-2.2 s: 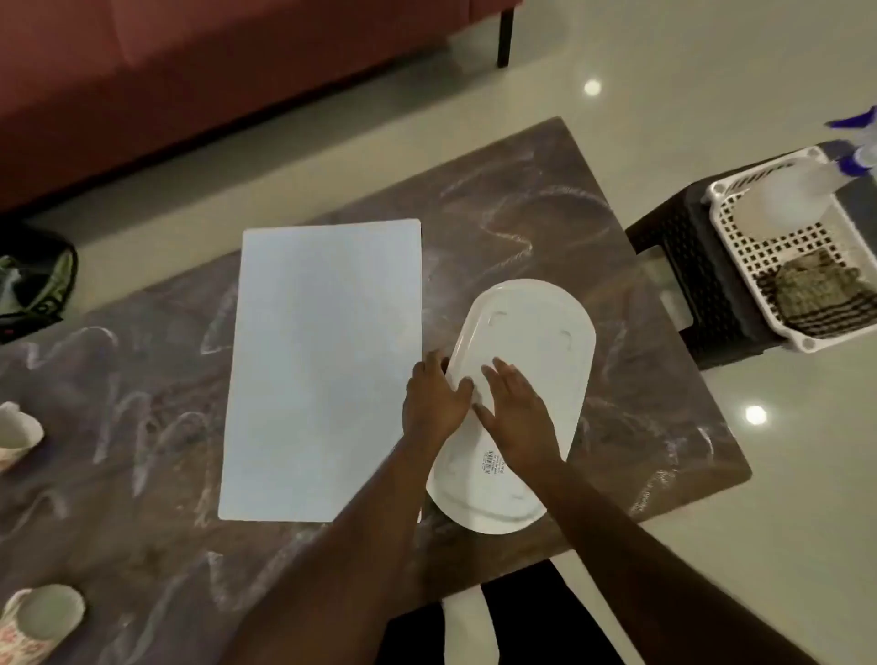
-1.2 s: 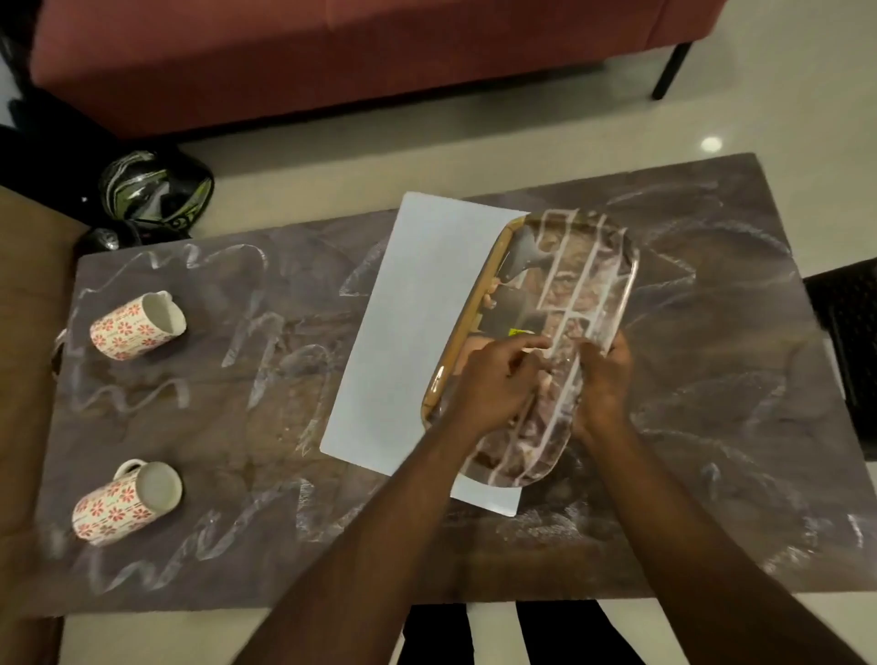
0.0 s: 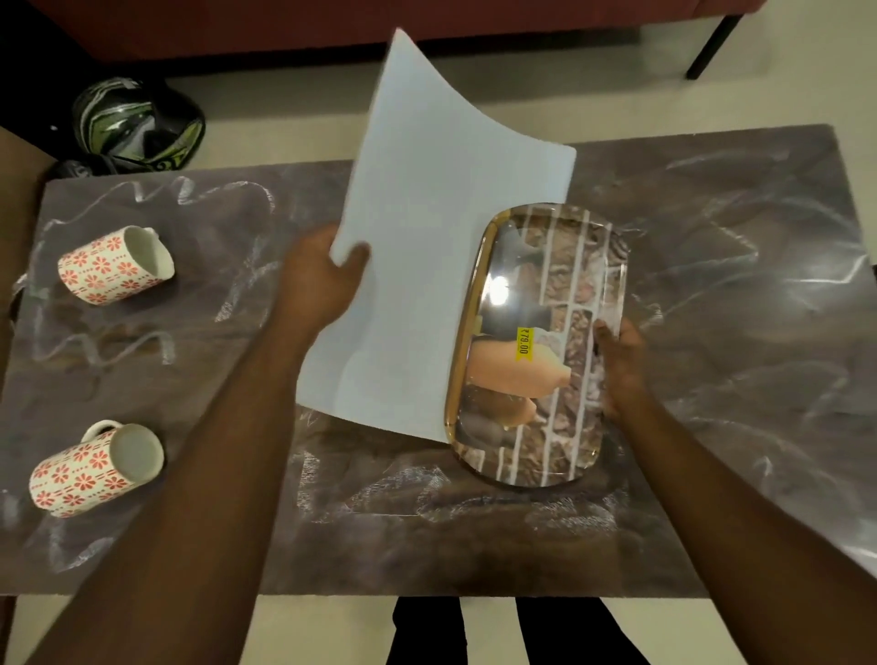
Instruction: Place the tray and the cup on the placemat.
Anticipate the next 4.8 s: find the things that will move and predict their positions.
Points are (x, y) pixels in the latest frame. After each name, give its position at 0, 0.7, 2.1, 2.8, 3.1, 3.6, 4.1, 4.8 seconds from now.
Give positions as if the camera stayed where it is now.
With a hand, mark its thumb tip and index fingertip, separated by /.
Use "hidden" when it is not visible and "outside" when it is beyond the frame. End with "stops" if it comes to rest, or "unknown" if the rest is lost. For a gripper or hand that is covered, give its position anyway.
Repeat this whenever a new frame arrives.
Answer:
printed serving tray with white underside: (537, 346) (623, 331) (384, 345) stops
pale blue placemat with gold pattern: (436, 261) (389, 322) (399, 343) stops
mug with red flowers: (115, 266) (115, 266) (115, 266) (125, 249) (128, 246) (149, 273) (392, 292) (397, 244)
mug with red flowers: (96, 469) (96, 469) (96, 469) (108, 456) (108, 459) (109, 413) (325, 361) (352, 372)
left hand: (360, 239)/(354, 231) (490, 366)/(465, 359) (236, 386)/(233, 352) (104, 496)/(79, 419) (107, 497)/(78, 421) (110, 463)/(84, 381) (327, 401)/(331, 304) (318, 308)/(318, 299)
right hand: (595, 321)/(592, 313) (688, 308)/(680, 313) (272, 353)/(272, 324) (113, 305)/(61, 267) (123, 286)/(65, 258) (147, 312)/(106, 266) (348, 291)/(373, 241) (330, 254)/(323, 248)

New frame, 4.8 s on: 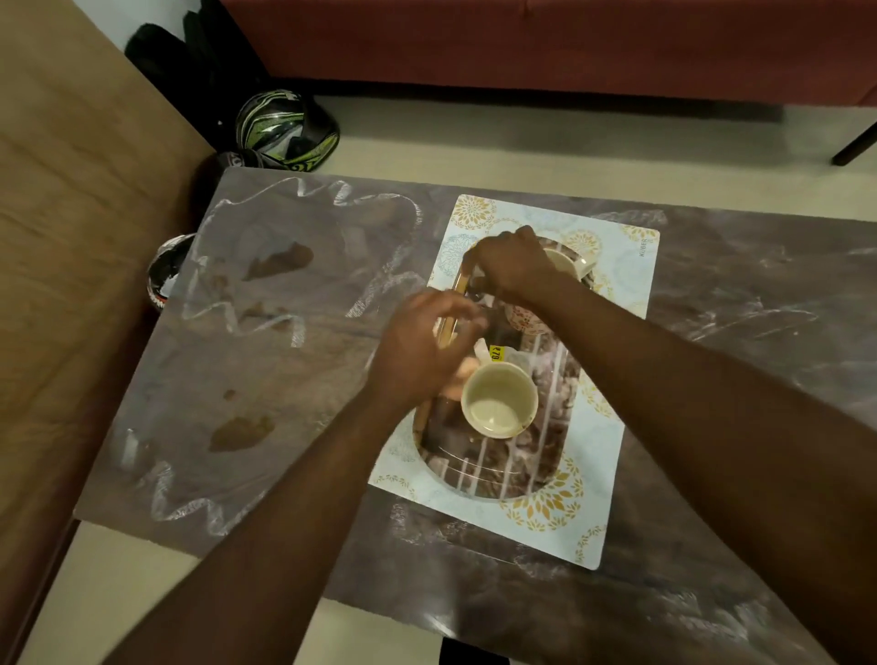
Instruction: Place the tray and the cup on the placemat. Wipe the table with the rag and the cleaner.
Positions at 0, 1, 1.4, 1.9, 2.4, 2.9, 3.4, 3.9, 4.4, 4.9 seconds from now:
printed serving tray with white underside: (504, 370) (507, 365) (415, 354) (249, 320) (211, 321) (179, 314) hidden hidden hidden hidden
pale blue placemat with gold pattern: (518, 377) (522, 374) (448, 371) (308, 335) (283, 338) (265, 327) stops
mug with red flowers: (545, 281) (546, 291) (445, 280) (266, 252) (230, 253) (197, 242) hidden hidden hidden hidden
mug with red flowers: (499, 400) (504, 404) (403, 390) (229, 351) (192, 353) (143, 341) hidden hidden hidden hidden
left hand: (480, 329)/(477, 321) (422, 330)/(422, 338) (342, 323)/(341, 326) (190, 303)/(193, 309) (163, 308)/(167, 310) (257, 253)/(246, 224) (755, 313)/(735, 253) outside outside outside
right hand: (479, 279)/(471, 271) (624, 367)/(650, 352) (525, 346)/(539, 342) (353, 311)/(366, 301) (319, 318)/(336, 295) (339, 277)/(369, 254) (798, 353)/(813, 321) outside outside outside

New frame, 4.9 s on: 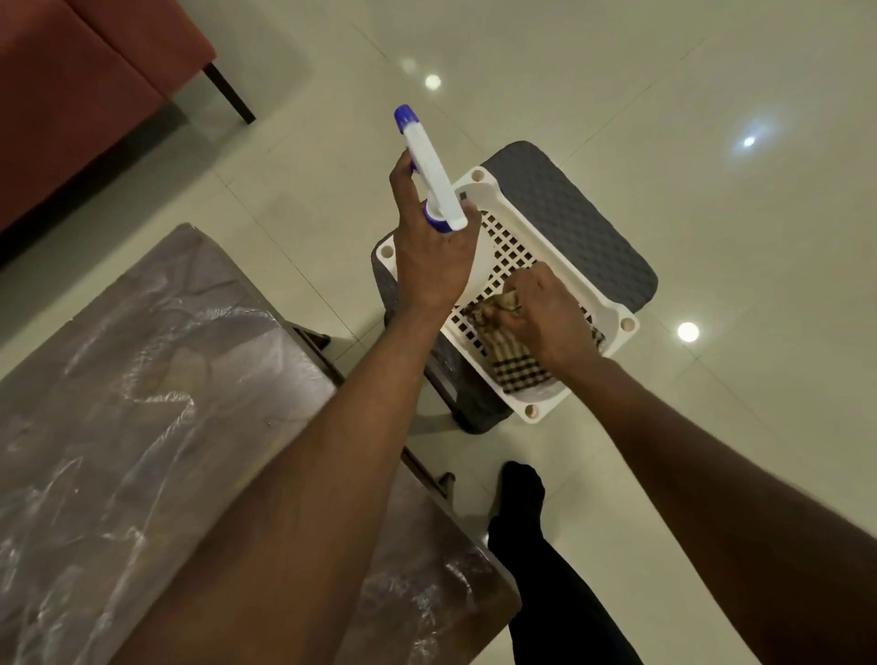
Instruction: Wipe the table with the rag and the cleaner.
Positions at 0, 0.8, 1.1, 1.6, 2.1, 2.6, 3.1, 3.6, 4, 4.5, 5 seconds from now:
white spray bottle with blue trigger: (449, 233) (138, 593) (136, 608) (156, 516) (152, 469) (135, 501) (162, 576) (192, 648) outside outside outside
checkered brown rag: (521, 340) (201, 489) (207, 479) (248, 407) (180, 275) (139, 353) (262, 349) (282, 475) (329, 557) (429, 588) (448, 566)
left hand: (464, 211)/(409, 158) outside outside (41, 461)/(50, 479) (63, 396)/(84, 408) (42, 430)/(75, 434) (77, 513)/(96, 517) (124, 593)/(139, 600) (166, 656)/(183, 653) outside outside
right hand: (490, 307)/(507, 288) (123, 523)/(139, 470) (132, 540)/(152, 473) (198, 424)/(192, 378) (123, 296)/(134, 252) (103, 389)/(110, 353) (210, 375)/(219, 330) (230, 521)/(235, 469) (286, 605)/(284, 551) (366, 626)/(369, 566) (365, 595)/(391, 536)

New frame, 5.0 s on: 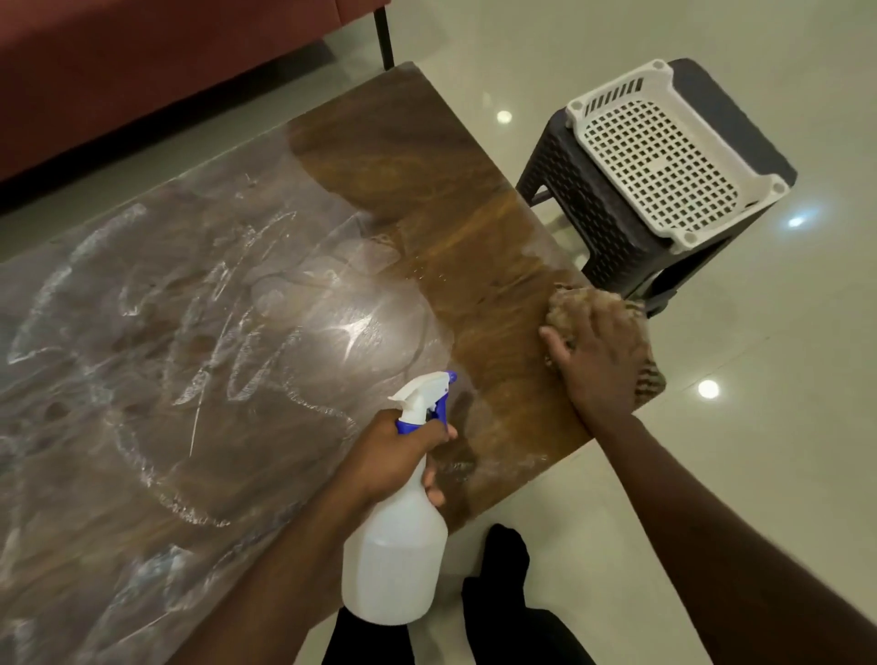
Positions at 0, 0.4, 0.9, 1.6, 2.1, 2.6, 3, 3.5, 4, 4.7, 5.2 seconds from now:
white spray bottle with blue trigger: (399, 528) (316, 516) (241, 458) (207, 339) (204, 283) (153, 298) (118, 339) (153, 390) (145, 500) (204, 626) (211, 661)
checkered brown rag: (603, 343) (530, 381) (374, 355) (354, 204) (290, 184) (289, 145) (276, 172) (253, 277) (324, 356) (395, 483) (414, 484)
left hand: (444, 435)/(449, 440) (350, 422)/(356, 428) (276, 376)/(280, 385) (238, 262)/(254, 275) (220, 212)/(239, 227) (170, 233)/(182, 242) (138, 271)/(147, 279) (171, 320)/(172, 329) (178, 413)/(188, 425) (239, 518)/(261, 515) (248, 558)/(267, 554)
right hand: (536, 341)/(560, 307) (468, 388)/(484, 349) (335, 377)/(349, 333) (306, 216)/(322, 190) (261, 210)/(258, 187) (248, 160)/(255, 135) (222, 191)/(236, 166) (212, 296)/(225, 270) (287, 369)/(296, 340) (348, 508)/(349, 471) (354, 491)/(367, 451)

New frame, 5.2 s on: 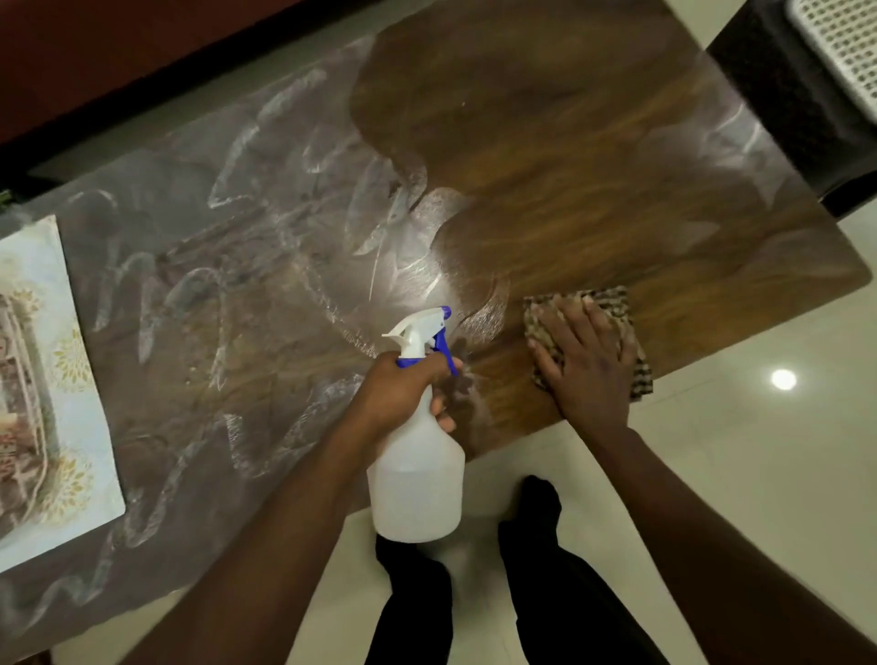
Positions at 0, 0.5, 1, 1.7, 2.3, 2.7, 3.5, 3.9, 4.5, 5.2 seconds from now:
white spray bottle with blue trigger: (417, 452) (318, 487) (293, 444) (292, 321) (276, 266) (260, 228) (252, 192) (233, 227) (156, 264) (154, 297)
checkered brown rag: (586, 346) (454, 374) (387, 350) (387, 284) (375, 182) (356, 145) (315, 83) (301, 117) (266, 108) (284, 158)
left hand: (451, 374)/(457, 380) (342, 397)/(355, 402) (315, 356)/(333, 364) (303, 251)/(305, 257) (293, 193)/(309, 206) (277, 158)/(292, 174) (267, 122)/(281, 138) (247, 162)/(263, 174) (158, 191)/(178, 202) (153, 222)/(181, 230)
right hand: (524, 347)/(536, 314) (408, 374)/(421, 341) (354, 365)/(360, 330) (355, 304)/(354, 276) (341, 185)/(348, 160) (322, 149)/(332, 128) (287, 104)/(288, 85) (274, 146)/(272, 128) (221, 103)/(233, 82) (243, 165)/(263, 148)

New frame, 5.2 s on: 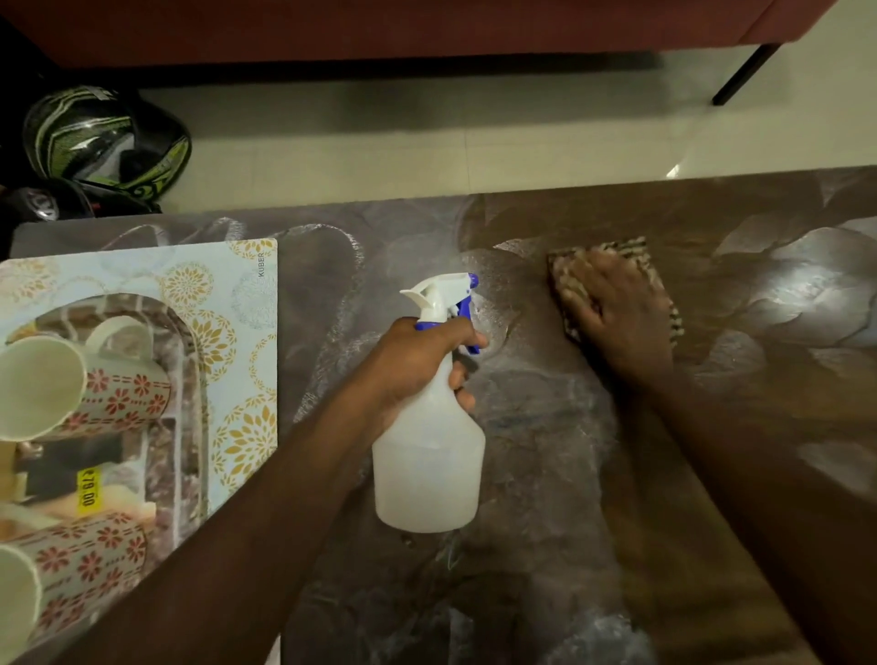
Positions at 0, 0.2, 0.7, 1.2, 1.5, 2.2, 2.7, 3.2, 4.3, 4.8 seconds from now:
white spray bottle with blue trigger: (430, 432) (434, 460) (449, 552) outside outside outside outside outside (383, 602) (322, 547)
checkered brown rag: (612, 293) (536, 343) (617, 480) (635, 543) outside outside outside (482, 618) (459, 476) (471, 401)
left hand: (471, 339)/(480, 348) (482, 369)/(494, 379) (498, 445)/(493, 479) (514, 552)/(517, 562) (515, 617)/(517, 617) outside outside (352, 650)/(375, 654) (430, 467)/(442, 480) (371, 421)/(391, 431)
right hand: (562, 283)/(569, 259) (500, 368)/(501, 333) (574, 491)/(572, 446) (576, 534)/(577, 490) outside/(576, 635) outside outside (432, 610)/(441, 561) (403, 530)/(397, 478) (429, 407)/(435, 368)

